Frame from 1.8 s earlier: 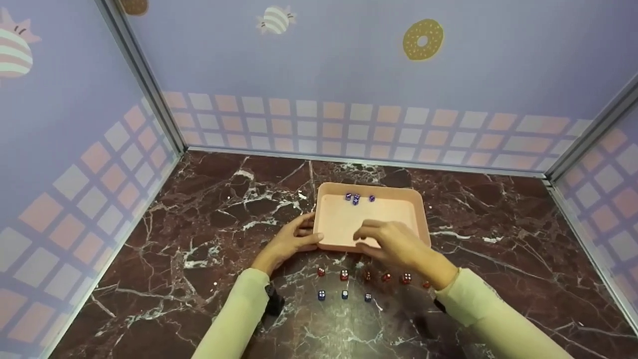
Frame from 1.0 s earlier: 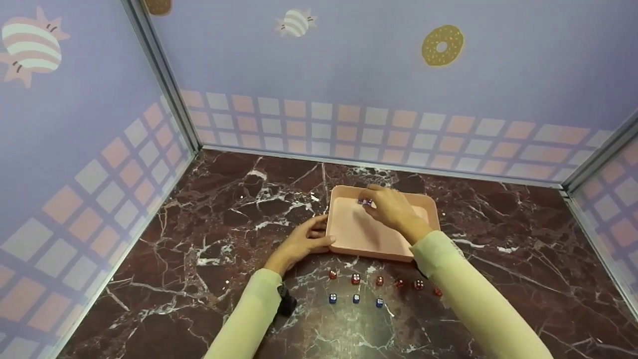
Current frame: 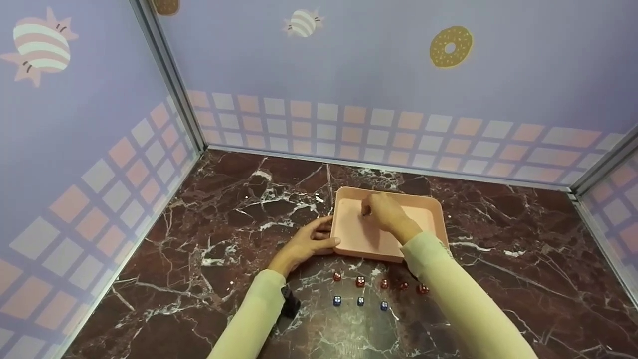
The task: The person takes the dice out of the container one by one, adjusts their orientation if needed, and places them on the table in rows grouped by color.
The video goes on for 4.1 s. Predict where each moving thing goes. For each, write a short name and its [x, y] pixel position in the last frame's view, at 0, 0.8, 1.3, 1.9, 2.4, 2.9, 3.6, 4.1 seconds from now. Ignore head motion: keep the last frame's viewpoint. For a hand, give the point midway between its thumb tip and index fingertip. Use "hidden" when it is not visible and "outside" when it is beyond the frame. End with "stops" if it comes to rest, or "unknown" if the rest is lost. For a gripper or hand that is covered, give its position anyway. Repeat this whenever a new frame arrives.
blue die with white pips: [364, 211] [398, 245] [406, 243] [414, 283] [407, 306] stops
right hand: [362, 212] [393, 243] [402, 239] [410, 279] [403, 307] [403, 306] [392, 277] [388, 221]

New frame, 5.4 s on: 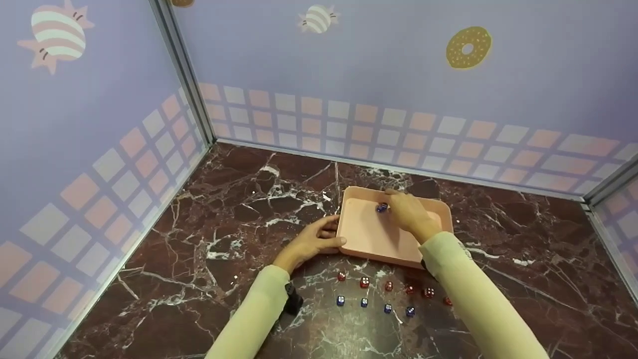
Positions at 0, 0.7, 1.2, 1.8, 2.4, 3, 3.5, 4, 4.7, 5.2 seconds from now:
blue die with white pips: [384, 205] [392, 222] [402, 242] [422, 252] [433, 292] [432, 313] stops
right hand: [382, 201] [391, 218] [398, 241] [417, 250] [428, 292] [427, 314] [422, 309] [410, 256] [377, 209] [375, 206]

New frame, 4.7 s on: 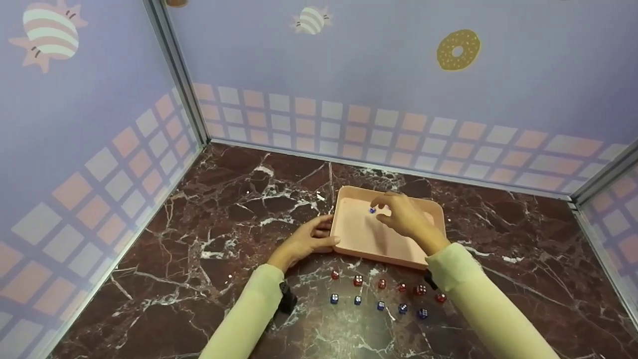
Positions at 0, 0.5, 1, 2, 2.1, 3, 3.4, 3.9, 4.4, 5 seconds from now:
blue die with white pips: [372, 209] [372, 210] [375, 215] [399, 238] [407, 238] [447, 303] [444, 319] stops
right hand: [370, 208] [368, 206] [375, 213] [397, 236] [401, 236] [442, 304] [439, 320] [441, 318] [426, 287] [399, 226]

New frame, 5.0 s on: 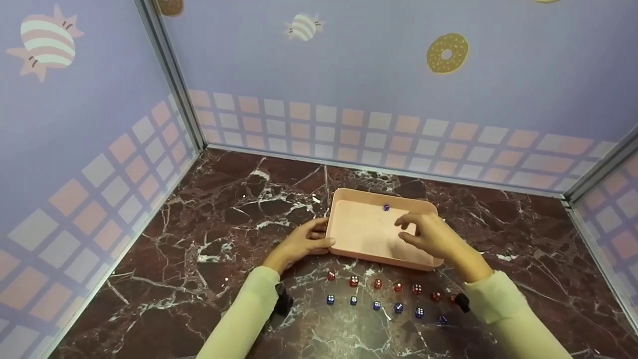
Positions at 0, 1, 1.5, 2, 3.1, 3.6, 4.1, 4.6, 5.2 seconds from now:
blue die with white pips: [386, 207] [387, 207] [390, 211] [393, 222] [432, 246] [466, 285] [460, 314] [460, 317] [460, 319]
right hand: [393, 227] [384, 207] [389, 210] [394, 221] [427, 244] [461, 286] [455, 314] stops

